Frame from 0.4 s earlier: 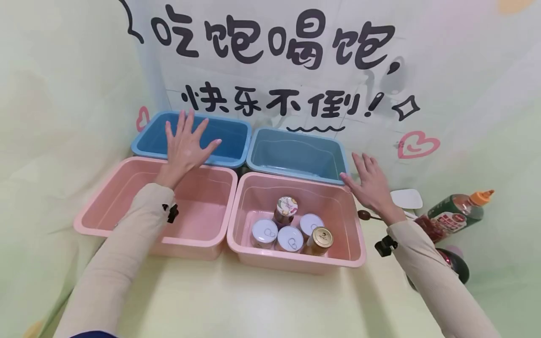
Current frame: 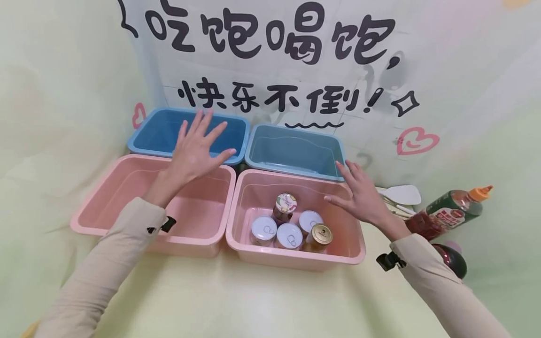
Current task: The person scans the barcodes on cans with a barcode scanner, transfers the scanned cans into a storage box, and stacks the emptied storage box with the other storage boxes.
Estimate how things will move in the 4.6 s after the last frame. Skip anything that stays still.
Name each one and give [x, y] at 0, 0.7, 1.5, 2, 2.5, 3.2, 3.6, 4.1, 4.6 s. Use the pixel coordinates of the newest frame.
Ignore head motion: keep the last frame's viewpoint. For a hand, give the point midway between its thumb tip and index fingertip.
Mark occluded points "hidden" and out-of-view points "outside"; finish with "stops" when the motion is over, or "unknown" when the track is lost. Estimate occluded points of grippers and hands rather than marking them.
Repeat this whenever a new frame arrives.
gold-lidded jar of yellow preserve: [318, 238] [318, 238] [313, 235] [311, 239] [319, 228] [351, 190] [383, 188] [417, 217] [424, 240]
left hand: [230, 136] [245, 216] unknown
right hand: [333, 180] [314, 221] [311, 233] [314, 234] [327, 224] [358, 186] [396, 184] [432, 211] [438, 234]

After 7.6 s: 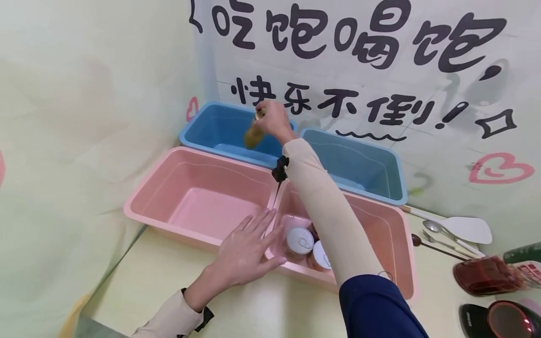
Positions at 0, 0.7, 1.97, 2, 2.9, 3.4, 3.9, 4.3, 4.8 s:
gold-lidded jar of yellow preserve: [256, 131] [245, 143] [239, 145] [239, 145] [232, 143] stops
right hand: [255, 115] [242, 133] [238, 140] [238, 140] [228, 140] [232, 131] [264, 133] [304, 174] [314, 210]

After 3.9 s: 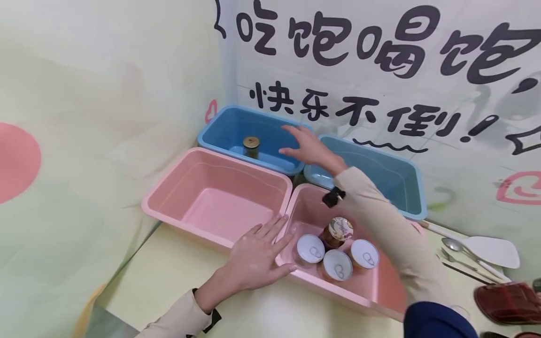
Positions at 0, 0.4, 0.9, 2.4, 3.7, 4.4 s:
jar with floral lid: [336, 233] [336, 233] [337, 231] [341, 227] [519, 297] [513, 330]
right hand: [281, 138] [320, 180] [329, 217] [345, 221] outside [538, 330]

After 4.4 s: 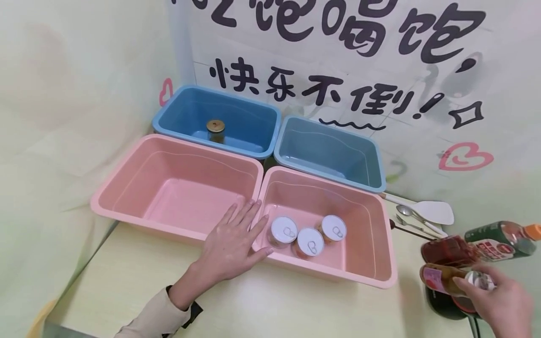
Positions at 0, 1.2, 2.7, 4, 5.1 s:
jar with floral lid: [455, 281] [474, 243] [255, 125] [239, 138] [239, 140]
right hand: [471, 277] [493, 236] [260, 113] [238, 129] [239, 136]

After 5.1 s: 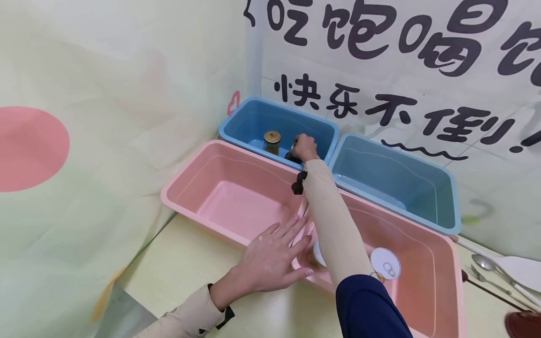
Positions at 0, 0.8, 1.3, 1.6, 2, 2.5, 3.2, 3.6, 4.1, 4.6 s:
green-labeled pull-tab can: [317, 256] [317, 256] [317, 256] [317, 256] [317, 256] [317, 256] [332, 254] [330, 253] [331, 252] [354, 238]
left hand: [314, 254] [314, 254] [315, 255] [317, 257] [318, 256] [318, 253] [324, 242] [323, 240] unknown
right hand: [294, 148] [291, 145] [295, 138] [307, 132] [343, 162] [343, 227] [321, 251] [316, 256] [321, 252] [346, 233]

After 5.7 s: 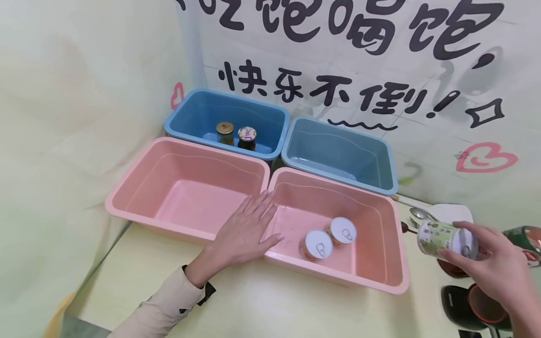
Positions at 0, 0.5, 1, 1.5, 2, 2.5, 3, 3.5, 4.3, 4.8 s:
green-labeled pull-tab can: [446, 240] [464, 272] [467, 286] [479, 259] [440, 188] [362, 152] [325, 153] [312, 156] [307, 159] [306, 158]
right hand: [449, 240] [469, 272] [473, 287] [488, 257] [444, 182] [364, 146] [325, 146] [311, 149] [304, 156] [305, 158]

